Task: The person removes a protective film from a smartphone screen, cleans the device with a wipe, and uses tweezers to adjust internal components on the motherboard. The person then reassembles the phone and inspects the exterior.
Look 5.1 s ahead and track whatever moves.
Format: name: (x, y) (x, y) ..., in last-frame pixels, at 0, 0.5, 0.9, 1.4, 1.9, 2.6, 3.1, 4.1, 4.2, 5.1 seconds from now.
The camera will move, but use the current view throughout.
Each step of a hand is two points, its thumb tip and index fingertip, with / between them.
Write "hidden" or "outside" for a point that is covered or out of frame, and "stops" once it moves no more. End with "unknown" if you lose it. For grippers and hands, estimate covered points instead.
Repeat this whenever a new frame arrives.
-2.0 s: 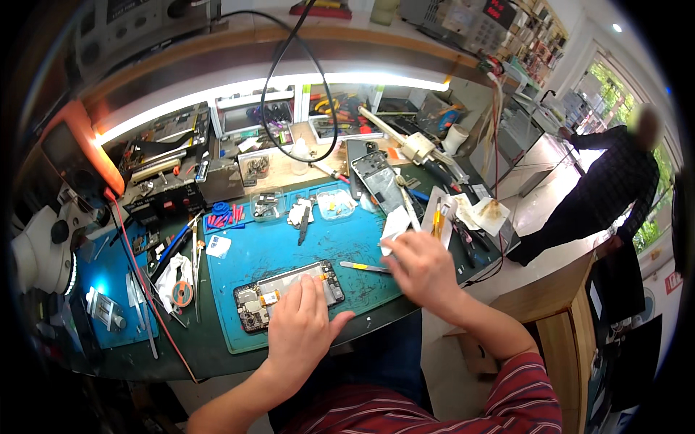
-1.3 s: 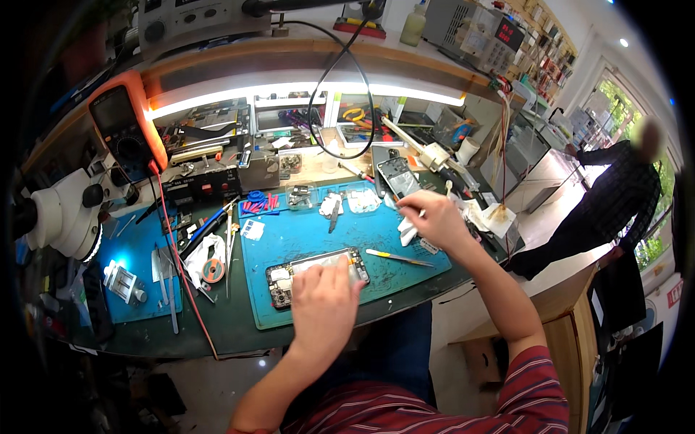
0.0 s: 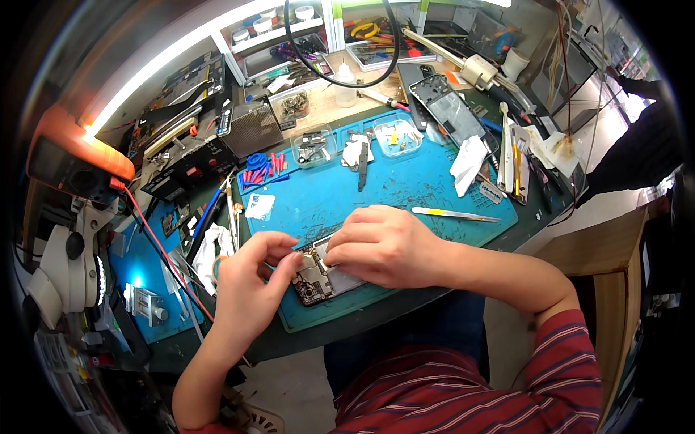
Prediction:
left hand: (300, 266)/(295, 253) (327, 323)/(316, 276) (329, 325)/(317, 280) (328, 322)/(318, 280) (325, 318)/(317, 279) (323, 316)/(318, 281) stops
right hand: (344, 269)/(334, 259) (358, 275)/(334, 263) (359, 280)/(336, 262) stops

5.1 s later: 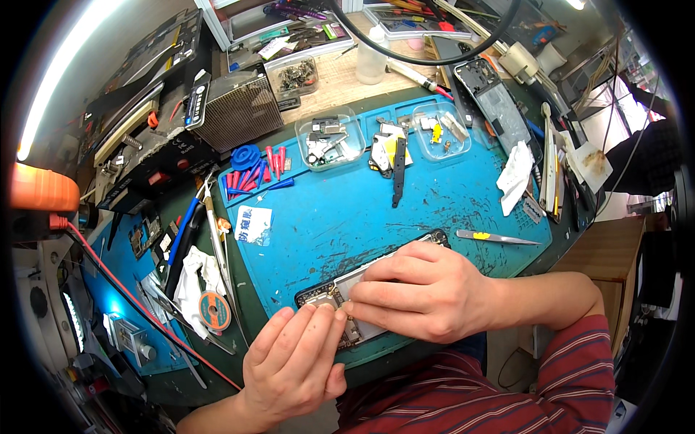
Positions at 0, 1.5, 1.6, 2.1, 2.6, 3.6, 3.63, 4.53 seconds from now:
opened smartphone with black screen: (366, 294) (363, 294) (362, 294) (364, 293) (364, 292) (382, 292) (383, 292) (371, 297)
left hand: (342, 363)/(333, 314) (326, 353)/(328, 306) (325, 353)/(327, 306) (323, 350)/(329, 305) (326, 350)/(330, 305) (326, 343)/(318, 318) (327, 344)/(319, 320) (332, 343)/(318, 273)
right hand: (385, 320)/(361, 303) (381, 315)/(363, 298) (381, 315)/(363, 298) (382, 315)/(365, 304) (379, 318)/(360, 305) (401, 294)/(372, 291) (401, 294)/(373, 291) (391, 301)/(370, 252)

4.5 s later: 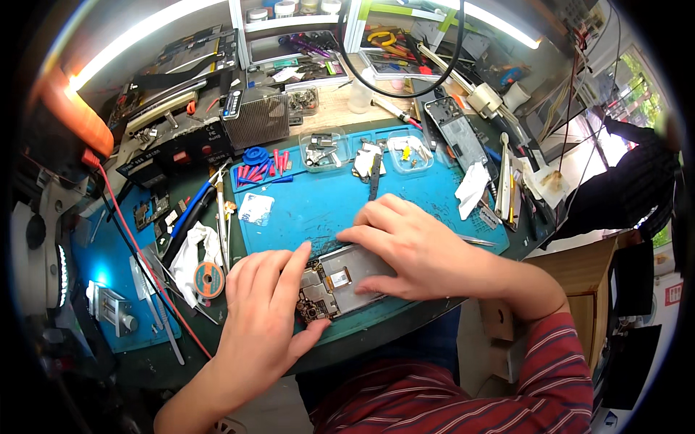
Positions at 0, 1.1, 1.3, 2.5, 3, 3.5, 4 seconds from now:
opened smartphone with black screen: (347, 280) (354, 272) (350, 271) (337, 296) (355, 328) (351, 325) (343, 317)
left hand: (311, 326)/(306, 251) (312, 315)/(288, 256) (311, 315)/(281, 251) (320, 314)/(305, 300) (333, 334)/(331, 331) (311, 336)/(299, 338) (301, 348)/(296, 358)
right hand: (365, 287)/(348, 242) (350, 276)/(348, 215) (345, 273)/(347, 213) (362, 298)/(372, 277) (385, 320)/(392, 308) (406, 312)/(416, 298) (415, 334)/(409, 275)

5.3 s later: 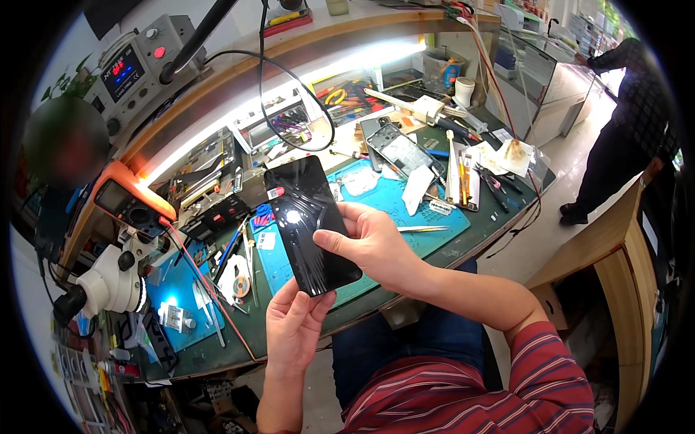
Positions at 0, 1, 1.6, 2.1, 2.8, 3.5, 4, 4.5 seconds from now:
opened smartphone with black screen: (312, 226) (308, 223) (307, 246) (312, 276) (332, 295) (316, 308) (310, 300) (307, 283)
left hand: (298, 293)/(309, 268) (305, 296)/(304, 272) (310, 289)/(306, 277) (317, 296)/(305, 273) (325, 312)/(313, 279) (306, 316)/(297, 302) (303, 310)/(294, 295) (300, 292)/(288, 281)
right hand: (316, 237)/(311, 220) (319, 238)/(311, 218) (321, 264)/(317, 252) (340, 291)/(323, 277) (350, 302)/(340, 286) (344, 295)/(331, 291) (332, 284)/(323, 278) (327, 277)/(317, 268)

